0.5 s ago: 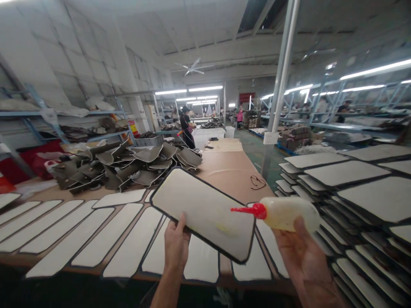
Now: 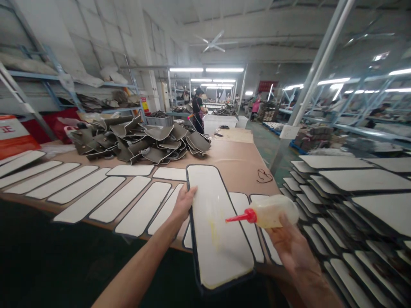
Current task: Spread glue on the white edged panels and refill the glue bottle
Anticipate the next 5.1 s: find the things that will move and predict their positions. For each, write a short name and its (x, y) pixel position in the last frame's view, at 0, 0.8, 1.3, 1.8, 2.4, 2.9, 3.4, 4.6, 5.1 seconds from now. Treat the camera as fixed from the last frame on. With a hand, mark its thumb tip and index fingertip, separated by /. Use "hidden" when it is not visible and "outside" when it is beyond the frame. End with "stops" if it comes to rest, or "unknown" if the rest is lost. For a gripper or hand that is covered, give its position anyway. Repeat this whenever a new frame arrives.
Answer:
white panel with black edging: (215, 218) (221, 233) (201, 222) (165, 220) (183, 208) (194, 192) (213, 177) (233, 178) (245, 185)
translucent glue squeeze bottle: (274, 212) (268, 197) (295, 199) (272, 218) (278, 228) (291, 225) hidden (260, 190) (262, 192)
red nozzle cap: (247, 216) (242, 204) (273, 187) (250, 210) (257, 218) (271, 217) hidden (255, 184) (259, 186)
left hand: (199, 186)/(198, 185) (211, 199)/(209, 191) (187, 201)/(188, 197) (147, 211)/(152, 206) (166, 204)/(172, 197) (182, 197)/(185, 194) (209, 185)/(209, 182) (216, 181)/(218, 181) (231, 181)/(232, 182)
right hand: (278, 210)/(274, 205) (271, 198)/(271, 190) (301, 198)/(295, 194) (277, 217)/(271, 213) (282, 230)/(278, 222) (296, 228)/(285, 220) unknown

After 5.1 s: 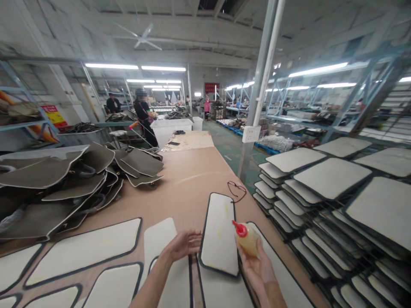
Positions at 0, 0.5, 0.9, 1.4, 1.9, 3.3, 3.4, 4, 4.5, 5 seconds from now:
white panel with black edging: (220, 231) (220, 228) (216, 232) (224, 262) (230, 271) (211, 275) (210, 277) (196, 262) (206, 283) (193, 279)
translucent glue squeeze bottle: (248, 240) (266, 244) (289, 234) (317, 219) (314, 231) (308, 221) (305, 224) (318, 255) (315, 219) (300, 305)
red nozzle cap: (240, 229) (246, 237) (263, 225) (277, 211) (275, 227) (265, 220) (262, 223) (262, 262) (264, 224) outside
left hand: (197, 233)/(199, 233) (213, 223)/(215, 213) (202, 226)/(200, 209) (186, 269)/(183, 235) (179, 307)/(174, 243) outside/(156, 252) outside/(156, 253) (153, 299)/(140, 249) outside/(152, 256) outside/(141, 251)
right hand: (254, 239)/(248, 235) (275, 242)/(265, 238) (299, 232)/(288, 225) (331, 221)/(317, 209) (331, 233)/(309, 219) (326, 225)/(308, 206) (322, 227)/(305, 208) (341, 273)/(313, 239) (339, 228)/(315, 200) (324, 304)/(297, 271)

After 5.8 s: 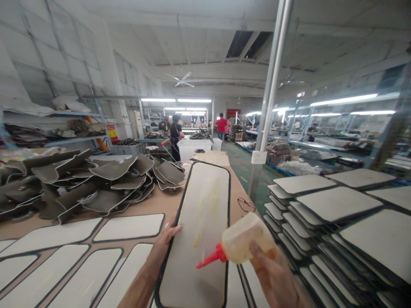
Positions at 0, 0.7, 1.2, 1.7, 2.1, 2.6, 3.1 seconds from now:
white panel with black edging: (202, 222) (202, 228) (201, 227) (199, 234) (185, 228) (180, 222) (203, 205)
translucent glue squeeze bottle: (247, 240) (250, 230) (256, 219) (254, 208) (236, 232) (285, 238) (283, 239)
red nozzle cap: (218, 254) (220, 243) (227, 228) (229, 215) (215, 251) (260, 238) (265, 234)
left hand: (182, 226)/(179, 211) (184, 226)/(180, 210) (183, 226)/(180, 211) (182, 232)/(178, 221) (168, 228)/(165, 218) (171, 222)/(171, 219) (199, 203)/(190, 200)
right hand: (256, 230)/(252, 223) (254, 229)/(251, 223) (258, 220)/(256, 213) (254, 212)/(256, 204) (243, 224)/(239, 219) (290, 236)/(284, 234) (285, 235)/(278, 232)

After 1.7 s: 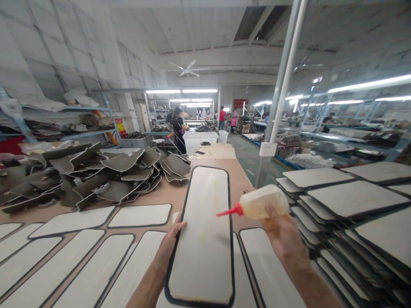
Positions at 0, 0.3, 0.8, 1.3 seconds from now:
white panel with black edging: (205, 227) (191, 221) (186, 214) (208, 198)
translucent glue squeeze bottle: (263, 204) (243, 227) (295, 235) (292, 235)
red nozzle cap: (236, 210) (221, 245) (268, 233) (273, 229)
left hand: (188, 224)/(184, 213) (174, 220)/(172, 210) (177, 214)/(177, 210) (205, 196)/(196, 193)
right hand: (264, 207)/(265, 199) (251, 219)/(246, 214) (300, 233)/(293, 230) (294, 231)/(287, 228)

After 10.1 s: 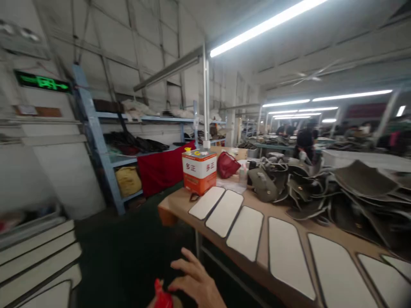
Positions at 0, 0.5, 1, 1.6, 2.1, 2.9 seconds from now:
translucent glue squeeze bottle: hidden (158, 273) (173, 227) (182, 199) (174, 197) (181, 187)
red nozzle cap: hidden (159, 257) (180, 204) (183, 191) (176, 189) (195, 176)
right hand: outside/(164, 291) (150, 264)/(157, 251) (183, 207)/(179, 201) (181, 191)/(182, 188) (171, 186)/(174, 183) (196, 176)/(198, 176)

